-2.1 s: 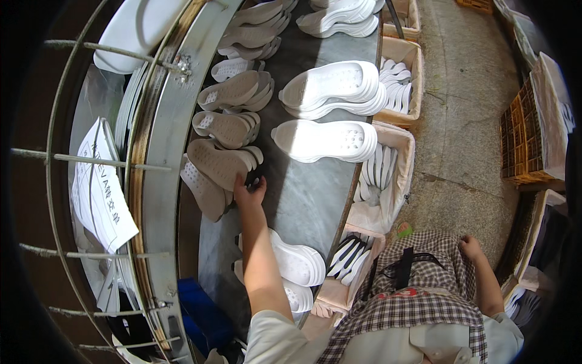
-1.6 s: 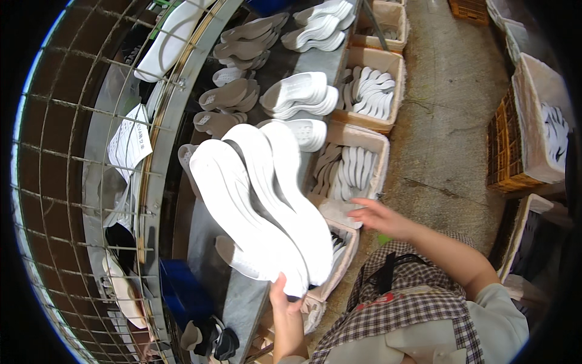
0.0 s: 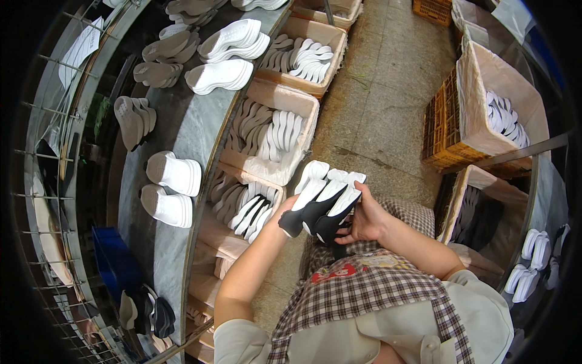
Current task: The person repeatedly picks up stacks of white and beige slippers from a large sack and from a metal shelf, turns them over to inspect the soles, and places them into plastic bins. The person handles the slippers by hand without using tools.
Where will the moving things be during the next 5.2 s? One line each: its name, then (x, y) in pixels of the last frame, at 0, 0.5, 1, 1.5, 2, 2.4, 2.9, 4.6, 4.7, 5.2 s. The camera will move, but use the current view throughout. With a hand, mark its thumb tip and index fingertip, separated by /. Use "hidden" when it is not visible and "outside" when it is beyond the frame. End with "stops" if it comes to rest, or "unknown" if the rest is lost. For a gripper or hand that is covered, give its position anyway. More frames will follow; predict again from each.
white sole with black tread: (305, 196) (306, 180) (266, 159) (256, 163) (274, 168) (270, 183) (269, 173) (231, 183) (230, 182) (269, 252)
white sole with black tread: (325, 202) (328, 182) (298, 150) (289, 147) (299, 130) (294, 138) (306, 163) (261, 178) (259, 178) (269, 209)
white sole with black tread: (342, 206) (348, 186) (327, 146) (322, 138) (336, 114) (334, 114) (342, 143) (302, 161) (298, 164) (270, 180)
right hand: (355, 180)/(331, 201) (355, 168)/(330, 185) (343, 171)/(333, 137) (333, 196)/(334, 141) (331, 197)/(334, 143) (333, 192)/(339, 142) (353, 141)/(337, 121) (355, 194)/(325, 187) (352, 196)/(321, 190) (320, 226)/(295, 218)

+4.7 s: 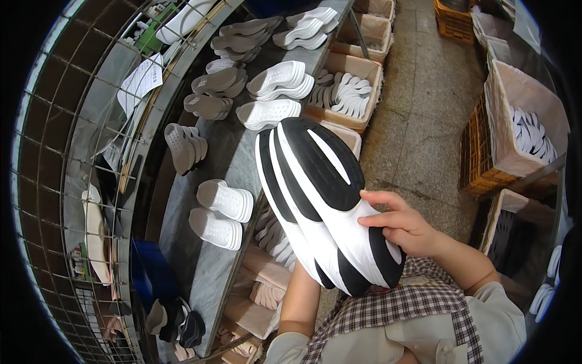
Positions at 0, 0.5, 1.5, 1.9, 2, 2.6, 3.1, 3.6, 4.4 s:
white sole with black tread: (286, 217) (314, 275) (296, 224) (290, 206) (281, 209) (271, 216) (262, 219) (236, 236) (237, 255)
white sole with black tread: (309, 214) (316, 240) (286, 221) (363, 195) (367, 194) (359, 191) (338, 196) (263, 227) (261, 245)
white sole with black tread: (342, 202) (318, 216) (384, 169) (384, 187) (392, 185) (386, 181) (365, 187) (293, 213) (320, 196)
left hand: (318, 202)/(330, 184) (328, 216)/(343, 200) (290, 218)/(312, 205) (285, 208)/(313, 203) (283, 209)/(308, 213) (265, 215)/(290, 220) (253, 221)/(275, 216) (267, 219)/(291, 219) (265, 239)/(291, 240)
right hand: (386, 230)/(360, 225) (358, 255)/(337, 248) (434, 186)/(387, 163) (411, 206)/(372, 181) (417, 202)/(377, 179) (406, 196)/(369, 177) (385, 203)/(349, 177) (333, 260)/(310, 210) (351, 265)/(323, 205)

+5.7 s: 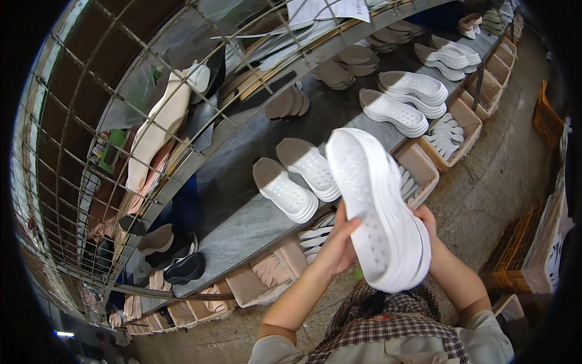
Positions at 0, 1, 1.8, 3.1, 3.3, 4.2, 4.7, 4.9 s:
white sole with black tread: (368, 209) (300, 141) (296, 123) hidden hidden hidden hidden hidden
white sole with black tread: (390, 209) (322, 153) (308, 138) hidden hidden hidden hidden hidden
white sole with black tread: (407, 211) (329, 162) (320, 154) hidden hidden hidden hidden hidden
left hand: (361, 217)/(352, 194) (280, 193)/(269, 180) (281, 301)/(282, 287) (271, 269)/(269, 260) (272, 265)/(267, 252) (265, 255)/(266, 246) (261, 252)/(265, 248) (260, 251)/(264, 247)
right hand: (413, 215)/(384, 199) (331, 132)/(317, 144) (382, 311)/(380, 314) (277, 285)/(279, 283) (272, 285)/(276, 283) stops

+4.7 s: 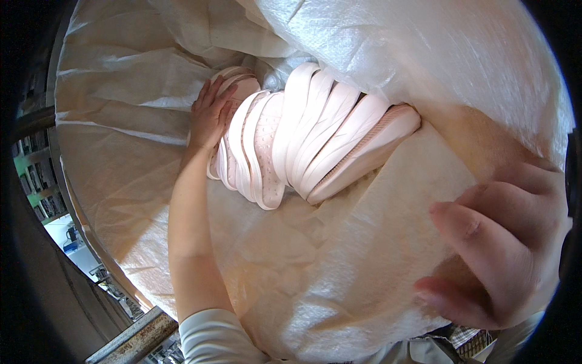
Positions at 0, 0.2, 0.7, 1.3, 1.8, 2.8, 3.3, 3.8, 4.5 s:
row of pale pink soles: (244, 141) (243, 143) (241, 143) (237, 141) (237, 141) (235, 140) (233, 148) (211, 151) (211, 151)
row of pale pink soles: (336, 134) (336, 134) (336, 134) (336, 134) (336, 134) (336, 134) (336, 134) (326, 129) (320, 126)
left hand: (228, 102)/(234, 85) (225, 100)/(230, 83) (217, 97)/(219, 82) (222, 103)/(208, 81) unknown
right hand: (417, 293)/(458, 216) (424, 287)/(469, 215) (425, 281)/(478, 212) (426, 278)/(475, 210) (421, 280)/(469, 215) (423, 269)/(461, 208) (437, 277)/(473, 218) (440, 280)/(475, 214) (451, 272)/(481, 210)

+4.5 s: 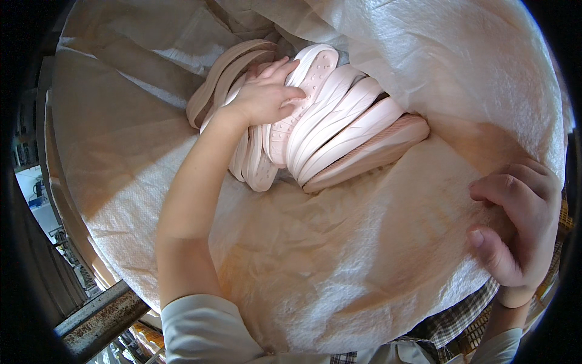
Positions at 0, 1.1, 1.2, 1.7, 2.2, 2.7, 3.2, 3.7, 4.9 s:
row of pale pink soles: (336, 120) (340, 124) (339, 123) (329, 121) (324, 120) (332, 127) (344, 127) (350, 139) (334, 137)
left hand: (292, 115)/(302, 93) (297, 125)/(320, 88) (291, 121)/(316, 90) (284, 112)/(300, 101) (285, 109)/(301, 98) (360, 129)/(368, 82) (331, 140)/(368, 99) (326, 136)/(360, 89) (304, 118)/(325, 95)
right hand: (468, 238)/(484, 199) (473, 238)/(494, 192) (475, 239)/(497, 192) (473, 238)/(494, 195) (474, 240)/(492, 200) (472, 235)/(487, 201) (477, 242)/(488, 200) (473, 245)/(491, 196) (475, 257)/(498, 204)

